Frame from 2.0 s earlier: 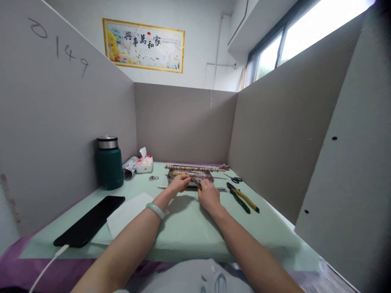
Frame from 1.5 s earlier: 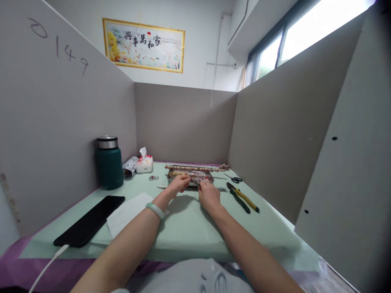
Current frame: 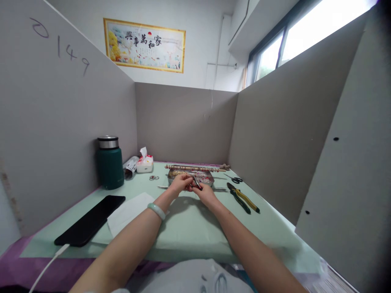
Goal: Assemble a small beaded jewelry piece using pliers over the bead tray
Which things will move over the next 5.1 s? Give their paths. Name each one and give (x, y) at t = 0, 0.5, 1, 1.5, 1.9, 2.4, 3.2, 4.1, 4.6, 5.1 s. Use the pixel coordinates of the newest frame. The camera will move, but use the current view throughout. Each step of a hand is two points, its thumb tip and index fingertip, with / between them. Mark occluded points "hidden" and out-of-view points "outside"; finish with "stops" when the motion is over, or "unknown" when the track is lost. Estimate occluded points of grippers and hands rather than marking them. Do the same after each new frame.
right hand: (193, 188)/(193, 190) (193, 188)/(192, 191) (194, 189)/(193, 192) (194, 190)/(195, 193) (191, 192)/(193, 193) (195, 186)/(194, 193) (195, 187)/(196, 193) (195, 186)/(196, 191) (195, 186)/(196, 192) (200, 177)/(193, 180)

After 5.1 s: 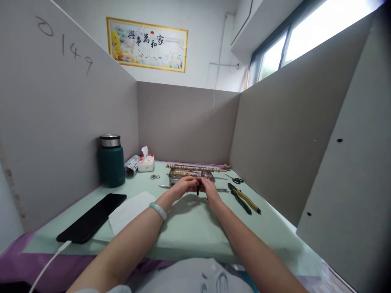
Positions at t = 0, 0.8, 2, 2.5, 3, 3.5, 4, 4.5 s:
small pliers with red and black handles: (198, 187) (198, 177) (196, 184) (196, 184) (197, 183) (196, 179) (190, 174) (191, 175)
left hand: (199, 182)/(197, 184) (199, 181)/(198, 184) (198, 178)/(200, 178) (195, 177)/(194, 173) (198, 179)/(197, 175) (198, 179)/(198, 179) (197, 180)/(194, 180) (198, 181)/(194, 183)
right hand: (201, 177)/(194, 180) (205, 177)/(202, 179) (198, 180)/(196, 190) (199, 181)/(197, 189) (195, 184)/(194, 189) (200, 180)/(198, 184) (199, 183)/(197, 189) (197, 188)/(194, 193)

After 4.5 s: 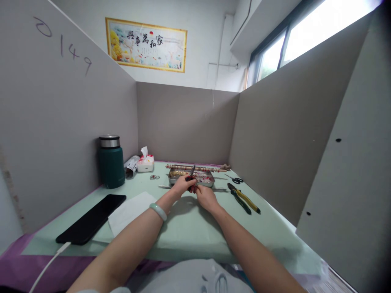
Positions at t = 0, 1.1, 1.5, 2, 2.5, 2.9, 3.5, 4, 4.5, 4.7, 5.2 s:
small pliers with red and black handles: (191, 175) (192, 177) (193, 178) (194, 177) (194, 178) (195, 179) (198, 182) stops
left hand: (198, 181)/(194, 183) (196, 182)/(194, 184) (198, 184)/(197, 185) (198, 183)/(197, 184) (197, 184)/(196, 185) (197, 185)/(196, 188) (199, 189)/(196, 193) stops
right hand: (197, 188)/(194, 193) (197, 186)/(194, 191) (197, 185)/(196, 187) (198, 185)/(196, 185) (198, 185)/(197, 185) (200, 184)/(198, 184) (201, 183)/(199, 184) stops

